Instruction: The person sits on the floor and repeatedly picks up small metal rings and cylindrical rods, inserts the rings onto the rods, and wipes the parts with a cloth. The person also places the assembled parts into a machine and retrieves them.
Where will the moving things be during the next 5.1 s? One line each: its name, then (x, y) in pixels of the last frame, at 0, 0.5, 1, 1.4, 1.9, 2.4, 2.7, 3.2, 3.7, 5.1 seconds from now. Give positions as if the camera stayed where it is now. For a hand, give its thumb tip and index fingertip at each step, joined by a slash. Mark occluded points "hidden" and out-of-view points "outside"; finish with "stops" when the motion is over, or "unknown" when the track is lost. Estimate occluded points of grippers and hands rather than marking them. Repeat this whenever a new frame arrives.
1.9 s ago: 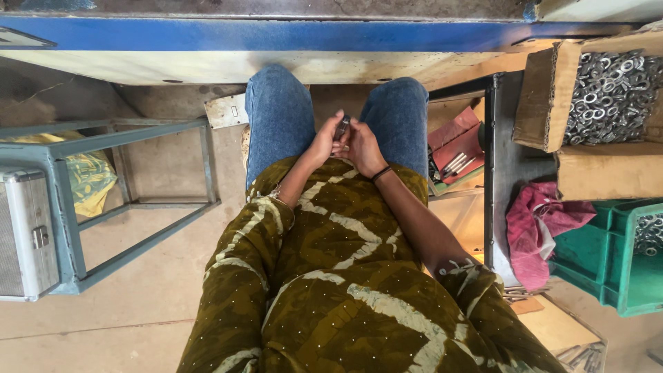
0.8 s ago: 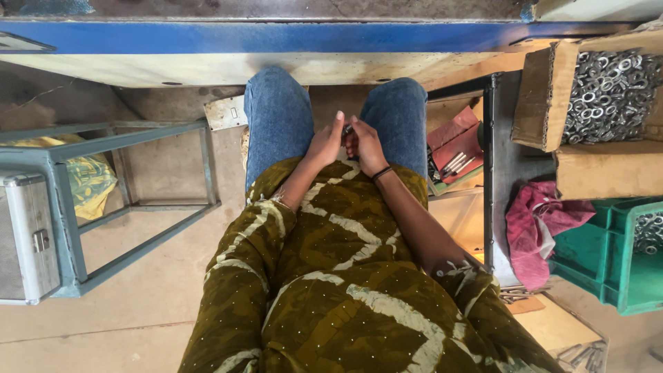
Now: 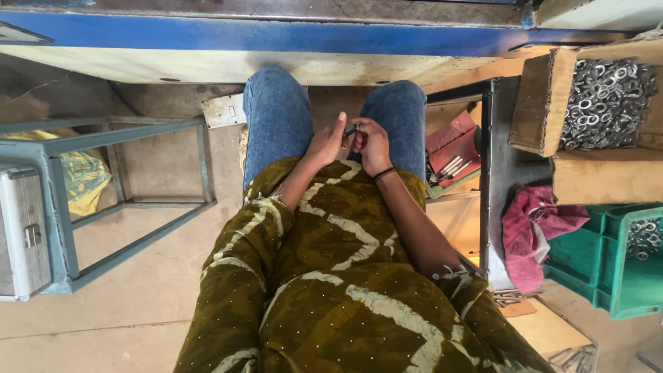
right hand: (364, 125)/(355, 122) (355, 126)/(349, 116) (349, 130)/(348, 114) (356, 128)/(348, 114) (352, 121)/(330, 125) (358, 120)/(330, 127) (353, 122)/(328, 129) (357, 119)/(325, 132) (357, 119)/(342, 151) (357, 120)/(344, 148)

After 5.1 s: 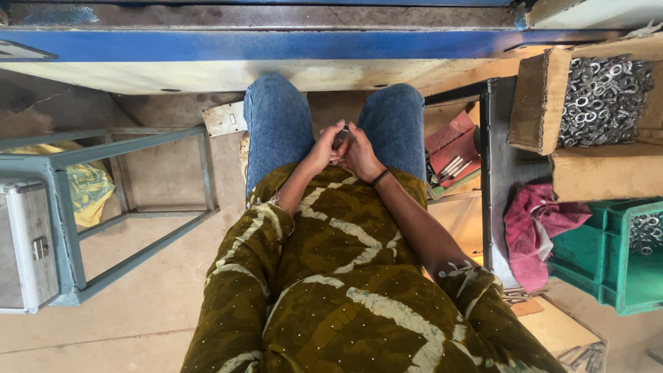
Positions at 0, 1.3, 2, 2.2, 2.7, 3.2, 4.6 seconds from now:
dark metal rod tool: (340, 139) (339, 140) (340, 137) (338, 136) (336, 135) hidden (457, 175)
left hand: (341, 122)/(338, 150) (344, 124)/(339, 149) (339, 119)/(338, 149) (331, 116)/(338, 147) (330, 118)/(338, 146) (338, 120)/(351, 129) (460, 166)/(437, 173)
right hand: (356, 122)/(344, 149) (358, 122)/(345, 148) (355, 123)/(344, 149) (356, 122)/(344, 148) (349, 125)/(341, 147) (354, 122)/(343, 134) (477, 180)/(470, 174)

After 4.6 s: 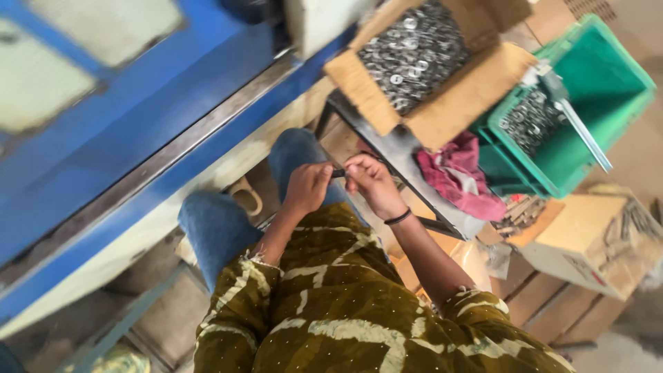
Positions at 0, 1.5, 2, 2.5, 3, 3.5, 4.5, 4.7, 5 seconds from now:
dark metal rod tool: (337, 173) (333, 143) (337, 153) (335, 155) (326, 154) (298, 162) (263, 218) (262, 213) (261, 210)
small metal ring: hidden hidden hidden hidden hidden (342, 96) (269, 201) stops
left hand: (330, 166)/(326, 181) (355, 129)/(345, 152) (354, 126)/(341, 154) (353, 129)/(341, 155) (343, 127)/(330, 155) (310, 134)/(302, 161) (254, 196)/(267, 217) (247, 195)/(266, 214) (246, 196)/(268, 212)
right hand: (353, 165)/(346, 165) (425, 50)/(423, 44) (409, 60)/(394, 47) (405, 63)/(393, 50) (396, 60)/(401, 58) (363, 100)/(354, 98) (271, 189)/(265, 187) (268, 190)/(263, 188) (265, 191)/(261, 189)

